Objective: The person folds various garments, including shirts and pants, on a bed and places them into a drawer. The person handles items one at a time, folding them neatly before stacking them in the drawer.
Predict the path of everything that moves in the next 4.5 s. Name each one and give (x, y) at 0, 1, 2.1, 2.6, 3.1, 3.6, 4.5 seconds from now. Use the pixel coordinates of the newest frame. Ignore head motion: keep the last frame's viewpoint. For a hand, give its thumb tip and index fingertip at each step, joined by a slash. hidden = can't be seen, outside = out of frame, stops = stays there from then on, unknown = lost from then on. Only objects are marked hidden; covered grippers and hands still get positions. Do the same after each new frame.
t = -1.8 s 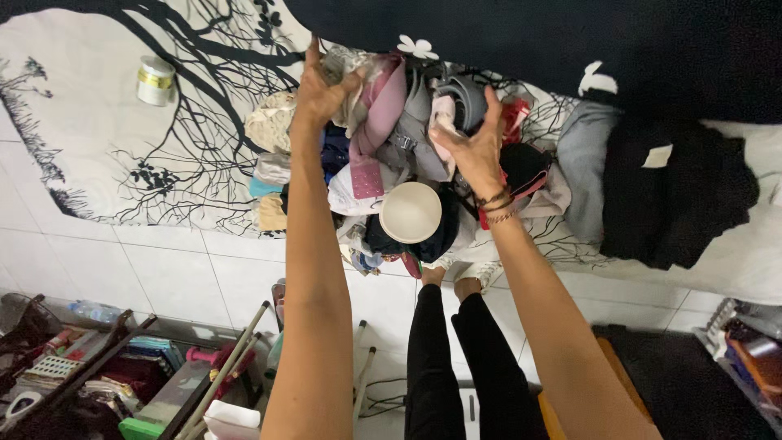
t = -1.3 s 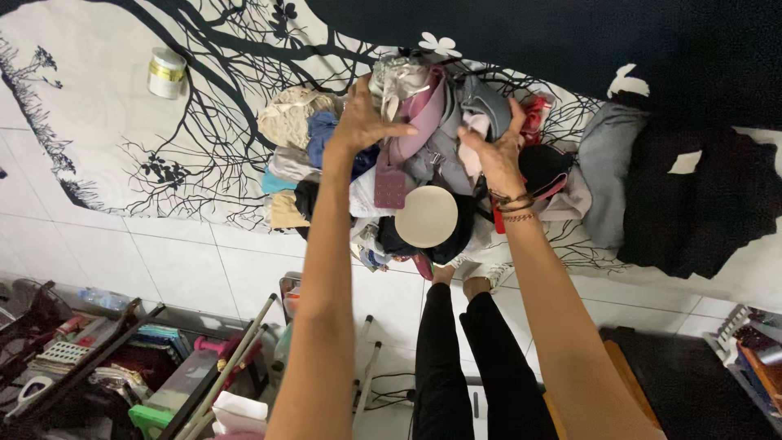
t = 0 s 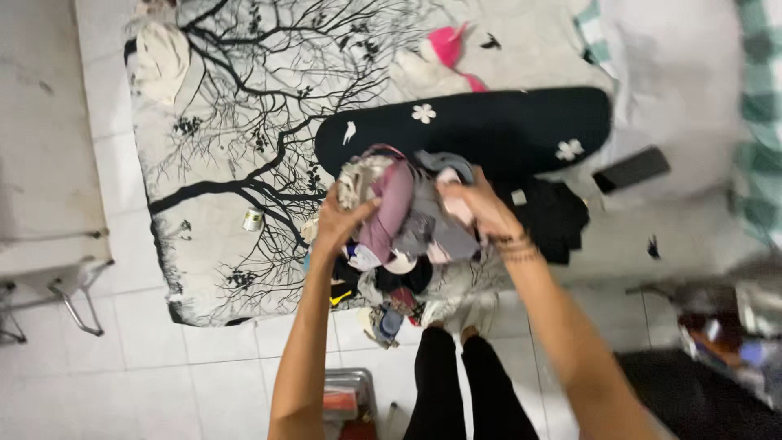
bundle of mauve, grey and cream bras: (406, 208) hidden outside outside outside outside outside

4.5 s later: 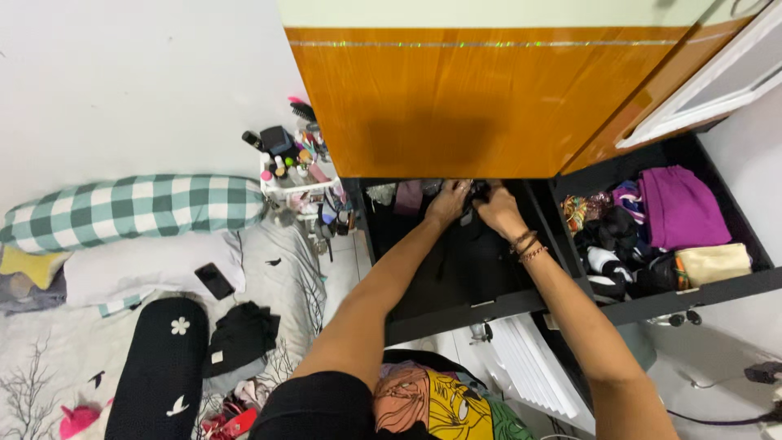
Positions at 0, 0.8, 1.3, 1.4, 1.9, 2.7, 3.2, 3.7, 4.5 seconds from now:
bundle of mauve, grey and cream bras: (425, 196) (430, 195) (424, 190) (423, 188) (426, 188) (414, 195) (389, 216) hidden hidden
left hand: (455, 203)/(466, 185) (433, 226)/(439, 215) (452, 231)/(451, 219) (447, 221)/(443, 206) (441, 220)/(441, 206) (471, 205)/(465, 203) (473, 226)/(468, 209) (324, 334)/(318, 318) outside
right hand: (477, 199)/(488, 178) (457, 254)/(459, 247) (475, 201)/(478, 196) (482, 213)/(487, 208) (460, 204)/(462, 199) (339, 122)/(340, 117) (356, 212)/(356, 208) (217, 340)/(217, 334) outside/(224, 425)

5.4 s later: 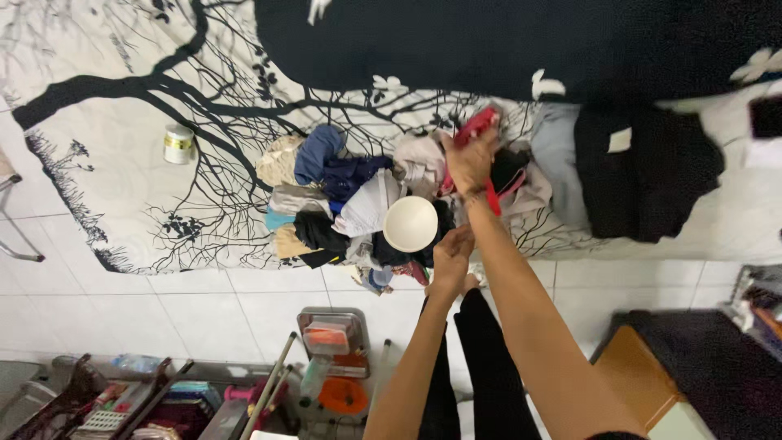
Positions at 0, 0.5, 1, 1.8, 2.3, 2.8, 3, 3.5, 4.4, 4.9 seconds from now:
red bra: (474, 137) (492, 163) (467, 258) (389, 234) (417, 271) (493, 271) (634, 352) hidden outside outside
black and pink bra bundle: (516, 175) (516, 175) (516, 175) (511, 192) (499, 178) (580, 221) (757, 340) hidden outside outside
left hand: (470, 242)/(470, 230) (483, 231)/(486, 222) (481, 275)/(467, 252) (388, 252)/(372, 232) (412, 283)/(401, 260) (476, 287)/(465, 244) (607, 380)/(599, 305) unknown
right hand: (444, 140)/(494, 123) (510, 183)/(525, 147) (497, 254)/(487, 227) (507, 191)/(527, 183) (492, 172)/(529, 184) (552, 255)/(582, 222) (721, 391)/(759, 363) unknown

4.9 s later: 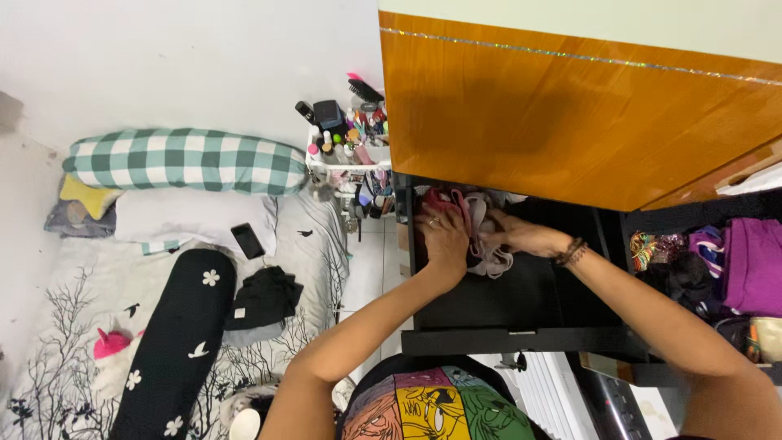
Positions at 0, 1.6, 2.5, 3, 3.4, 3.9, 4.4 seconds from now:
round cream bra pad: (244, 425) (244, 425) (249, 426) (247, 398) (259, 394) (285, 366) hidden
white bra: outside outside outside (245, 438) (245, 416) (274, 358) (278, 368)
left hand: (453, 239)/(446, 203) (296, 338)/(287, 329) outside outside (251, 432)/outside (280, 390)/(263, 402) (269, 424)/(242, 436)

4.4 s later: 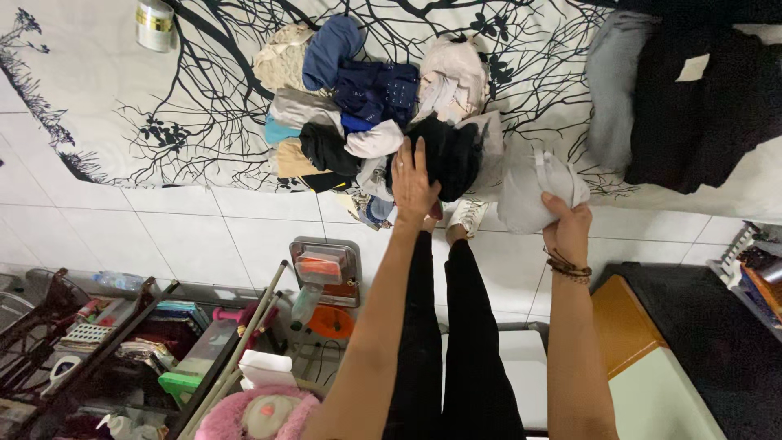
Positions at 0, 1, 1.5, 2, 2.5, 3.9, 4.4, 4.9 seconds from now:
white bra: (539, 189) (497, 156) (552, 167) (653, 224) hidden outside outside outside
beige lace bra: (487, 149) (458, 151) (498, 164) (488, 180) outside outside outside outside
black bra: (461, 159) (442, 150) (467, 170) hidden hidden hidden hidden hidden
left hand: (440, 182)/(419, 137) (471, 179)/(438, 160) (490, 187)/(479, 168) (465, 215)/(466, 191) outside outside outside outside
right hand: (548, 196)/(555, 180) (498, 160)/(508, 143) (545, 177)/(563, 169) (671, 236)/(673, 205) outside outside outside outside

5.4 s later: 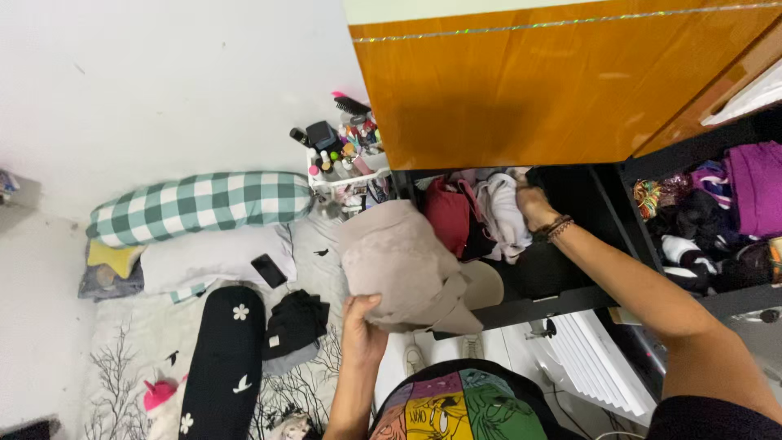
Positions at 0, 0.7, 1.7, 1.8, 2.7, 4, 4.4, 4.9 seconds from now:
white bra: (505, 213) (544, 208) stops
beige lace bra: (403, 269) (521, 237) (606, 222) (635, 203) (519, 232) (575, 239) (572, 228) (617, 216)
black bra: hidden (491, 274) (510, 235) (488, 231) (498, 279) (460, 219) stops
left hand: (373, 300)/(368, 302) (500, 246)/(506, 234) (508, 241)/(511, 221) (490, 229)/(490, 214) (493, 241)/(505, 230) (557, 236)/(548, 164) (558, 206)/(555, 186) (595, 257)/(592, 235)
right hand: (518, 177)/(517, 192) (525, 294)/(520, 214) (638, 215)/(648, 178) (658, 207)/(679, 170) (560, 272)/(530, 231) (596, 236)/(601, 197) (610, 209)/(621, 174) (639, 239)/(642, 191)

